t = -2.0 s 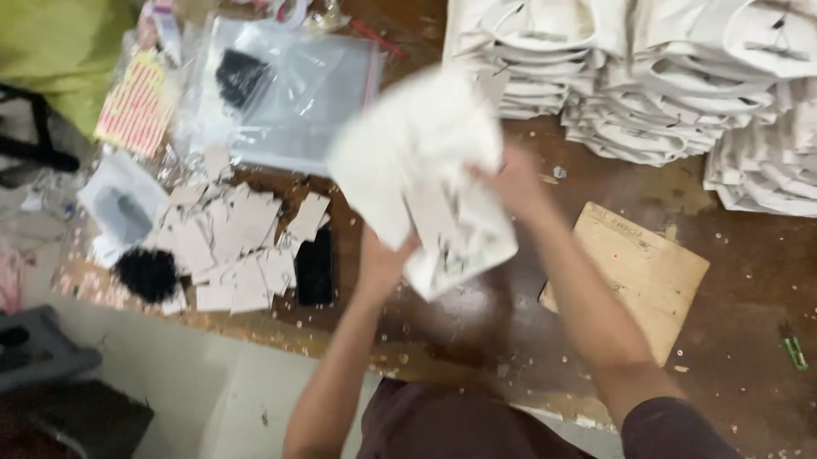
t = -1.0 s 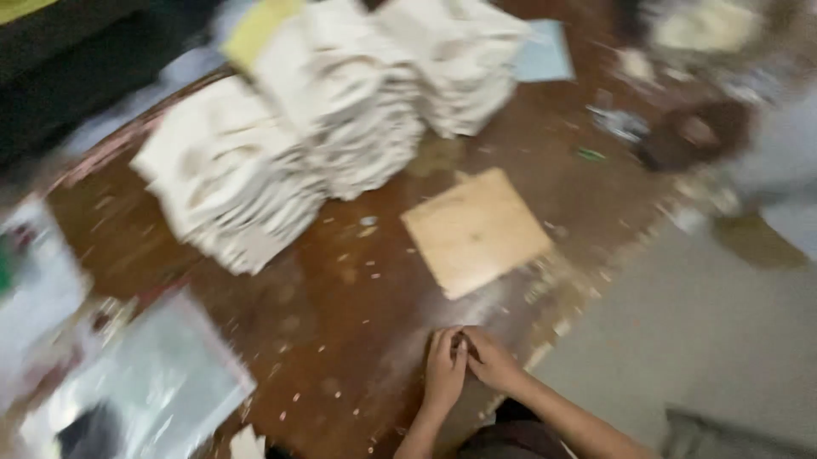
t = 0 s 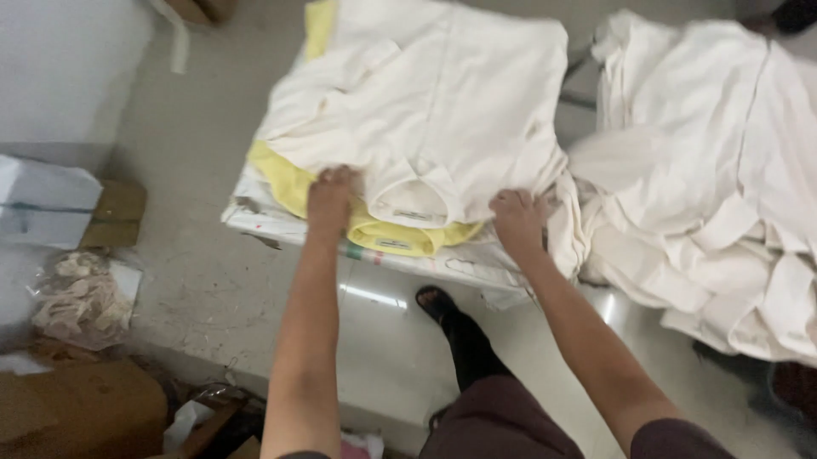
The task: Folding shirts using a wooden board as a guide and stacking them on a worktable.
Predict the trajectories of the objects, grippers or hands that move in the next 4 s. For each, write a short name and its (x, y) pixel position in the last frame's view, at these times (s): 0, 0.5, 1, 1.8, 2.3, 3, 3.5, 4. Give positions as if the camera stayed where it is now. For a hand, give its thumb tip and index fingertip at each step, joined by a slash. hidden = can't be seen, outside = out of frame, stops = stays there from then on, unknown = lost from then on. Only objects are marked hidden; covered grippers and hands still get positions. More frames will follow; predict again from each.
cream collared shirt: (428, 115) (415, 119) (384, 441) outside outside outside outside outside
left hand: (338, 194)/(352, 177) (346, 192)/(356, 185) outside outside outside outside outside outside
right hand: (496, 219)/(494, 207) (478, 248)/(486, 252) outside outside outside outside outside unknown

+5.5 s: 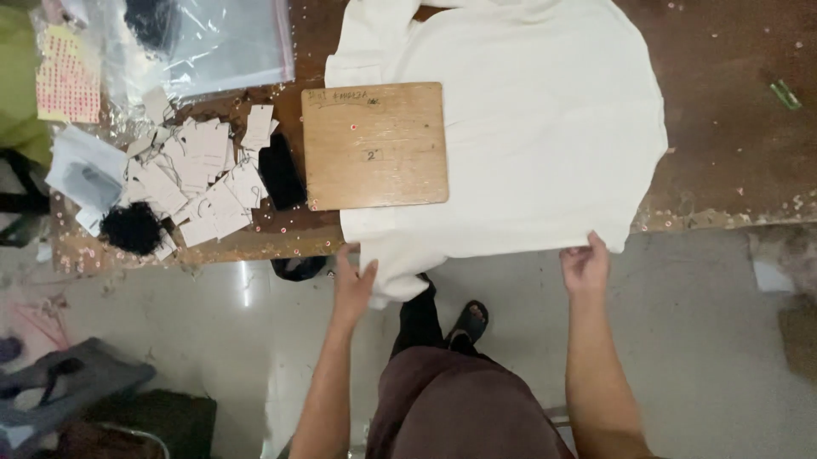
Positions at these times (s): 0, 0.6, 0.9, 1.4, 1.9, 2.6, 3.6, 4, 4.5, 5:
cream collared shirt: (504, 134) (493, 84) (484, 79) (479, 63) (489, 74) (490, 105) (474, 105) (488, 130) (482, 123) (492, 140)
left hand: (374, 253)/(353, 238) (321, 219)/(300, 209) (363, 210)/(354, 215) (402, 179)/(400, 161) (359, 48)/(345, 38) (362, 127)/(362, 118) (369, 130)/(393, 139) (377, 159)/(364, 141) (461, 141)/(447, 128) (602, 137)/(603, 120)
right hand: (590, 227)/(589, 230) (610, 171)/(633, 174) (381, 258)/(379, 217) (502, 35)/(489, 27) (572, 12)/outside (563, 90)/(570, 82) (434, 62)/(438, 59) (380, 102)/(385, 78) (613, 75)/(621, 54) (617, 83)/(606, 64)

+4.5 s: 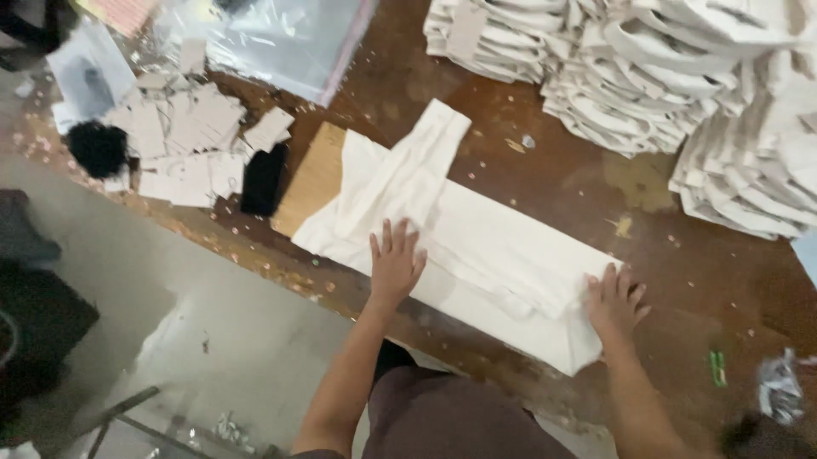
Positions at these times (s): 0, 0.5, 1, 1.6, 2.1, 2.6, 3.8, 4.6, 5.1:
cream collared shirt: (460, 249) (451, 260) (456, 250) (437, 242) (435, 240) (422, 236) (394, 192) (438, 242) (441, 234)
wooden folding board: (313, 179) (313, 179) (313, 179) (313, 179) (313, 179) (313, 179) (412, 238) (491, 301) (604, 319)
left hand: (428, 260)/(424, 239) (548, 326)/(557, 311) (555, 362)/(561, 336) (489, 345)/(474, 332) (544, 380)/(513, 327) (477, 328)/(475, 307) (327, 277)/(324, 279) (410, 314)/(401, 306) (427, 305)/(413, 305)
right hand: (585, 279)/(603, 264) (582, 291)/(585, 266) (579, 279)/(574, 280) (549, 304)/(526, 288) (545, 298)/(519, 288) (509, 274)/(502, 275) (426, 159)/(417, 139) (493, 316)/(490, 318) (654, 365)/(665, 367)

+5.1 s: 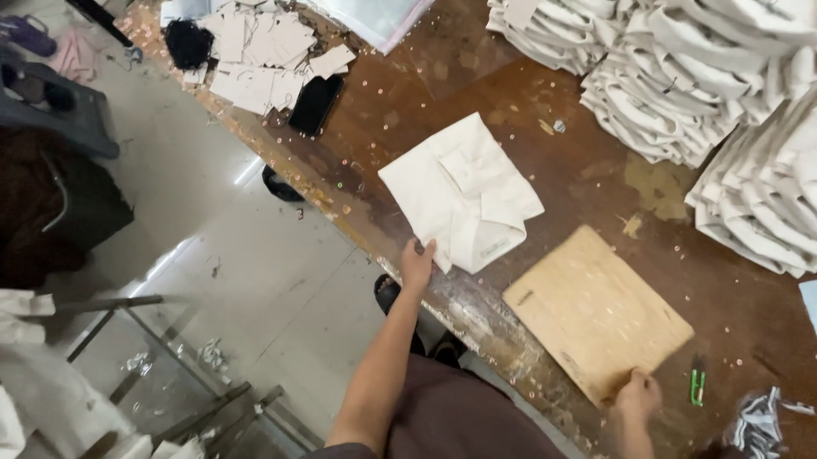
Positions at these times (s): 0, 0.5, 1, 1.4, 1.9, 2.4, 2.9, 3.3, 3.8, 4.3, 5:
cream collared shirt: (462, 194) (450, 194) (446, 186) (446, 186) (446, 186) (446, 186) (446, 186) (446, 186) (446, 186) (499, 231) (497, 236)
wooden folding board: (597, 315) (623, 303) stops
paper hang tag with string: (332, 61) (332, 61) (353, 54) (334, 42) (417, 152) (470, 214) (519, 271) (520, 304) (486, 269) (449, 281) (400, 296)
left hand: (433, 241)/(421, 242) (350, 126)/(344, 125) (356, 61)/(346, 46) (341, 36)/(340, 18) (395, 133)/(404, 130) (426, 211)/(431, 179) (453, 240)/(476, 222) (453, 262)/(480, 256) (452, 259)/(456, 261) (460, 256)/(456, 261) (464, 242)/(463, 246)
right hand: (636, 364)/(646, 370) (431, 160)/(454, 146) (417, 141)/(446, 130) (417, 139)/(444, 127) (412, 164)/(430, 132) (515, 215)/(512, 217) (476, 232)/(474, 241) (486, 269)/(482, 275) (474, 281)/(475, 280) (452, 267)/(444, 272) (439, 270)/(437, 276)

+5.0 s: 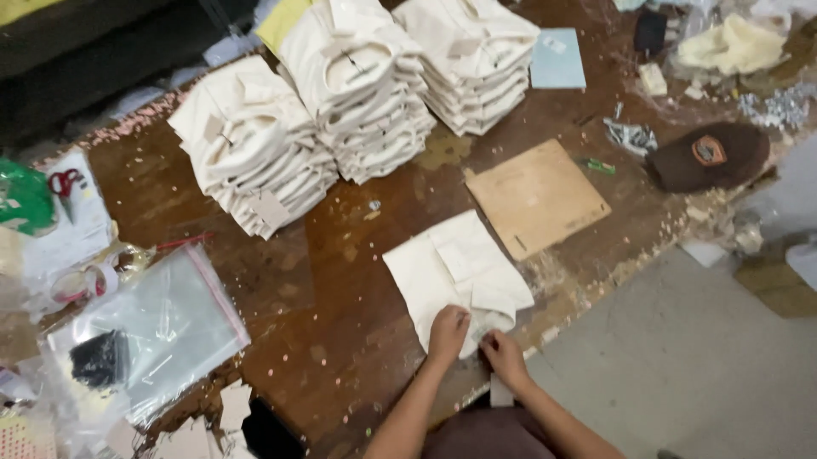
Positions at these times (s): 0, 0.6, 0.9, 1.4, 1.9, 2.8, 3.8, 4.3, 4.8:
cream collared shirt: (457, 280) (458, 283) (458, 281) (457, 277) (457, 275) (460, 278) (394, 288) (395, 283) (358, 330)
paper hang tag with string: (500, 390) (494, 368) (491, 357) (485, 338) (483, 339) (486, 337) hidden hidden hidden
left hand: (466, 315)/(469, 317) (453, 303)/(449, 295) (456, 306)/(456, 292) (466, 309)/(468, 292) (468, 309)/(472, 292) (474, 306)/(471, 295) (420, 333)/(406, 319) (415, 317)/(404, 293) (364, 378)/(348, 354)
right hand: (482, 344)/(487, 347) (501, 358)/(497, 349) (494, 343)/(497, 342) (476, 318)/(472, 315) (476, 316)/(472, 314) (487, 318)/(488, 322) (418, 309)/(412, 288) (415, 313)/(410, 284) (360, 372)/(356, 342)

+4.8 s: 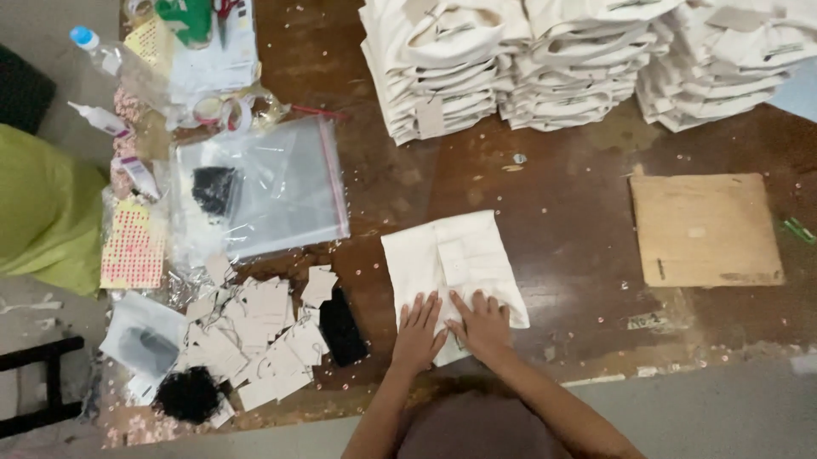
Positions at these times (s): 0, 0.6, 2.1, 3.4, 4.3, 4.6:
cream collared shirt: (453, 280) (440, 253) (439, 3) (445, 18) (445, 18) hidden
left hand: (448, 330)/(442, 300) (409, 287)/(386, 283) (406, 14)/(371, 5) (470, 326)/(465, 298) outside outside
right hand: (449, 323)/(454, 293) (492, 248)/(511, 242) outside (474, 334)/(476, 301) outside/(518, 454) outside

